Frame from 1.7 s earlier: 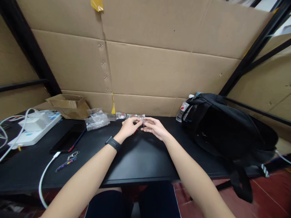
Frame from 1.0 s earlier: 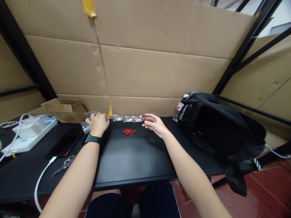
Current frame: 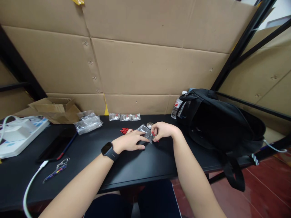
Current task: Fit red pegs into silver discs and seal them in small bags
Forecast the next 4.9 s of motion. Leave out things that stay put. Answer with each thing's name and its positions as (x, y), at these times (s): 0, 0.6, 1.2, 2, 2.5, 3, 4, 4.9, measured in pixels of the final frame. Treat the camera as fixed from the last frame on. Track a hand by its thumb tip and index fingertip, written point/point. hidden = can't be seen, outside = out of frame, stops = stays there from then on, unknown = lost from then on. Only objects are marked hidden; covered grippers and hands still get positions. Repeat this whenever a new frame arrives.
silver disc: (154, 133) (148, 134) (147, 135) (146, 135) (147, 134) (148, 132) (145, 127) (145, 130)
left hand: (144, 148)/(151, 143) (143, 149)/(150, 143) (140, 146)/(150, 142) (144, 138)/(145, 135) (143, 137)/(146, 135) (144, 137)/(147, 133) (137, 134)/(142, 129) (139, 131)/(141, 131)
right hand: (156, 142)/(153, 135) (152, 138)/(151, 132) (151, 137)/(148, 131) (148, 140)/(147, 135) (152, 137)/(147, 130) (149, 140)/(146, 130) (151, 131)/(146, 127) (149, 132)/(144, 129)

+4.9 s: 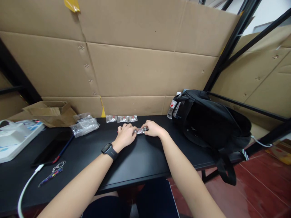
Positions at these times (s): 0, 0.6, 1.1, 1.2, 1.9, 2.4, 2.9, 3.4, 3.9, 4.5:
small clear plastic bag: (141, 130) (141, 125) (144, 117) (144, 118) (141, 117) stops
silver disc: (141, 130) (142, 125) (144, 117) (144, 118) (141, 117) stops
silver disc: hidden hidden (147, 126) (147, 126) (147, 125) (146, 124) (141, 120) (139, 121) (137, 121) (136, 121)
left hand: (136, 132)/(138, 131) (135, 127)/(136, 128) (123, 123)/(124, 125) (123, 123)/(123, 125) (124, 129)/(125, 130) (129, 131)/(130, 132) (130, 123)/(131, 122) (131, 123)/(130, 123) (132, 123)/(134, 121) (132, 122)/(133, 123)
right hand: (146, 133)/(141, 130) (139, 130)/(137, 125) (147, 119)/(147, 115) (147, 119)/(147, 116) (145, 130)/(145, 124) (147, 127)/(145, 122) (139, 126)/(137, 117) (136, 127)/(135, 117) (135, 127)/(134, 117) (134, 128)/(133, 118)

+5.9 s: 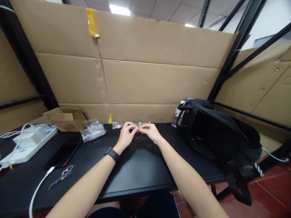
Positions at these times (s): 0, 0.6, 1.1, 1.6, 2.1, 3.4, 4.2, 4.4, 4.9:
silver disc: (140, 128) (139, 128) (140, 134) (142, 135) stops
silver disc: hidden hidden hidden hidden hidden (141, 126) (139, 127) (138, 132) (140, 144)
red peg: hidden hidden hidden hidden hidden (135, 127) (137, 127) (138, 132) (140, 143)
left hand: (137, 128)/(137, 129) (139, 130)/(140, 126) (140, 135)/(139, 133) (138, 140)/(139, 140) (139, 137)/(139, 140) (136, 128)/(137, 128) (137, 129)/(137, 129) (136, 128)/(138, 127) (130, 132)/(131, 133)
right hand: (139, 130)/(139, 129) (142, 132)/(141, 133) (143, 134)/(142, 134) (146, 130)/(146, 131) (146, 135)/(147, 130) (139, 133)/(139, 125) (139, 128)/(139, 131) (139, 130)/(140, 133) (140, 137)/(141, 139)

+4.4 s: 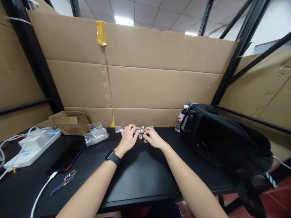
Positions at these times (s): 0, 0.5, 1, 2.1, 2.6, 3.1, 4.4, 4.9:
small clear plastic bag: hidden hidden hidden (97, 127) (140, 135) (142, 137) stops
silver disc: (145, 140) (145, 140) (145, 140) (145, 140) (145, 140) (145, 140) (152, 130) (150, 131)
silver disc: (141, 136) (143, 149) (143, 149) (143, 149) (143, 149) (143, 149) hidden hidden
red peg: (141, 137) (143, 148) (143, 148) (143, 148) (143, 148) hidden hidden hidden
left hand: (140, 133)/(141, 132) (133, 136)/(134, 137) (128, 137)/(129, 137) (97, 125)/(96, 127) (139, 137)/(142, 138) (144, 146)/(144, 149) (137, 142)/(138, 140) (139, 145)/(140, 146)
right hand: (142, 135)/(143, 137) (143, 142)/(144, 144) (154, 139)/(152, 135) (149, 140)/(147, 136) (147, 141)/(144, 139) (150, 141)/(148, 143) (145, 135)/(145, 128) (146, 137)/(144, 130)

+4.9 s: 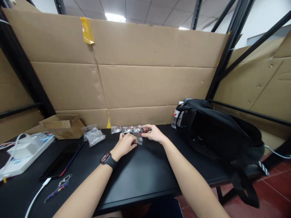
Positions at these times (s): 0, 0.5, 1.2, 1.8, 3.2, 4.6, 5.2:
small clear plastic bag: (138, 138) (140, 137) (140, 138) (142, 141) (139, 138) (137, 132) (136, 130)
silver disc: (145, 130) (150, 138) (143, 141) (142, 139) hidden (137, 132) (135, 130)
left hand: (136, 145)/(137, 145) (140, 150)/(144, 146) (139, 152)/(145, 149) (137, 149)/(142, 144) (139, 140)/(137, 140) (134, 135)/(135, 137) (133, 132)/(129, 127)
right hand: (142, 136)/(140, 129) (149, 146)/(149, 141) (147, 146)/(144, 142) (141, 138)/(140, 136) (142, 140)/(141, 138) (140, 133)/(138, 135) (138, 131)/(141, 131)

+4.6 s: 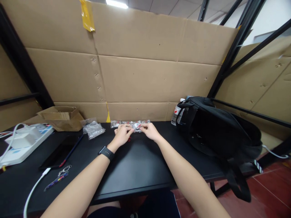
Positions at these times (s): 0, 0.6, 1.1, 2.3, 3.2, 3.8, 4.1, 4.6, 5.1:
silver disc: hidden hidden hidden (149, 129) (144, 126) (140, 125) (140, 125) (138, 126) (138, 130)
red peg: hidden hidden hidden (131, 132) (135, 129) (135, 126) (135, 126) (136, 127) hidden
left hand: (134, 130)/(134, 132) (133, 127)/(129, 122) unknown
right hand: (140, 129)/(138, 130) (138, 126)/(140, 127) (142, 126)/(143, 122) (148, 134)/(147, 129) (141, 133)/(139, 124) (136, 134)/(136, 123) (136, 133)/(137, 123) (137, 128)/(137, 129) (139, 129)/(139, 131)

